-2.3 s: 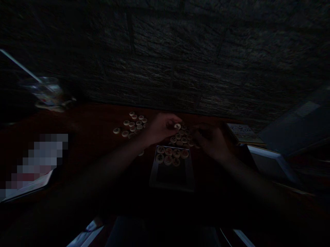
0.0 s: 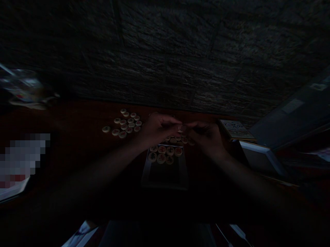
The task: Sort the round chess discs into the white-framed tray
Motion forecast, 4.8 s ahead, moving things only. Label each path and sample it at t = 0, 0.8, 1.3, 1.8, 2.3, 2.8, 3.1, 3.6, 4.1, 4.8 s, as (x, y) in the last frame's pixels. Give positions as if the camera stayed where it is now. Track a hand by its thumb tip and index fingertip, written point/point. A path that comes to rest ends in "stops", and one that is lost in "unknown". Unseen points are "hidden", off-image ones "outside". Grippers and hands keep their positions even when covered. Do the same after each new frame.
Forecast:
left hand: (184, 128)/(185, 126) (183, 131)/(187, 124) (183, 127)/(186, 124) (186, 131)/(187, 136) (187, 130)/(191, 132) (184, 129)/(186, 123) (185, 129)/(187, 125) (188, 132)/(191, 127) (187, 130)/(190, 122) (183, 124)/(185, 122)

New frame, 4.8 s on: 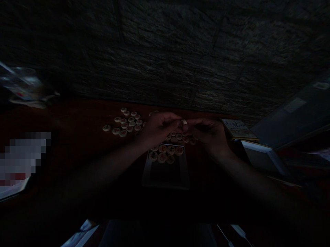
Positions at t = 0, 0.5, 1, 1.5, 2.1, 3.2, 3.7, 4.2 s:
left hand: (184, 123)/(186, 121) (189, 128)/(189, 126) (185, 126)/(187, 121) (187, 130)/(191, 121) (187, 130)/(192, 121) (187, 126)/(189, 122) (187, 122)/(186, 121) (185, 122)/(185, 119)

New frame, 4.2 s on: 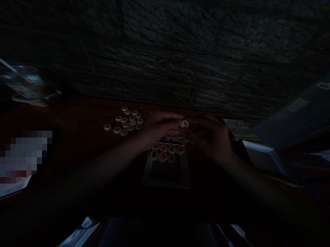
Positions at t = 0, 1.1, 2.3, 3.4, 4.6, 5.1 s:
round wooden chess disc: (185, 124) (178, 124) hidden hidden hidden hidden
left hand: (186, 121)/(186, 118) (179, 118)/(182, 123) (173, 109)/(178, 113) (161, 118)/(159, 124) (131, 98)/(135, 105) (147, 111)/(148, 117)
right hand: (186, 129)/(183, 123) (176, 163)/(174, 161) (181, 141)/(179, 144) (193, 129)/(188, 129) (194, 123)/(188, 122) (190, 126)/(185, 126)

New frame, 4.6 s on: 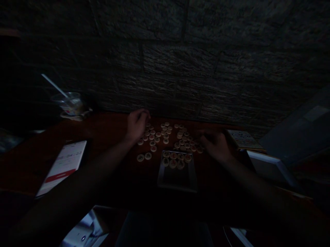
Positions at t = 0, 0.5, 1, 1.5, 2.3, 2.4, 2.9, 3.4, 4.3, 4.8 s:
left hand: (147, 114)/(151, 120) (159, 124)/(160, 129) (154, 121)/(157, 124) (156, 123)/(158, 126) (156, 123)/(158, 126) (157, 124)/(159, 127) (159, 127)/(160, 129) stops
right hand: (199, 134)/(194, 133) (196, 137)/(191, 136) (198, 136)/(192, 135) (201, 133)/(194, 130) (201, 133)/(194, 132) (200, 133)/(194, 132) (200, 133)/(193, 133) (201, 132)/(195, 133) (205, 128)/(196, 133) (205, 129)/(196, 133)

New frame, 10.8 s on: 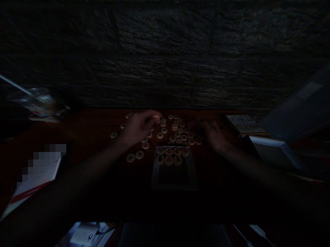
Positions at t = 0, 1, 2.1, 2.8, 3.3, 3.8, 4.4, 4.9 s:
left hand: (159, 119)/(161, 117) (160, 123)/(160, 120) (159, 121)/(160, 120) (155, 124)/(157, 124) (155, 127)/(157, 127) (156, 129)/(160, 129) (145, 116)/(150, 117) (133, 105)/(138, 111)
right hand: (197, 118)/(188, 128) (196, 119)/(189, 128) (196, 120)/(189, 128) (196, 121)/(189, 129) (197, 120)/(189, 127) (204, 122)/(201, 126) (200, 128)/(194, 127) (190, 136)/(190, 137)

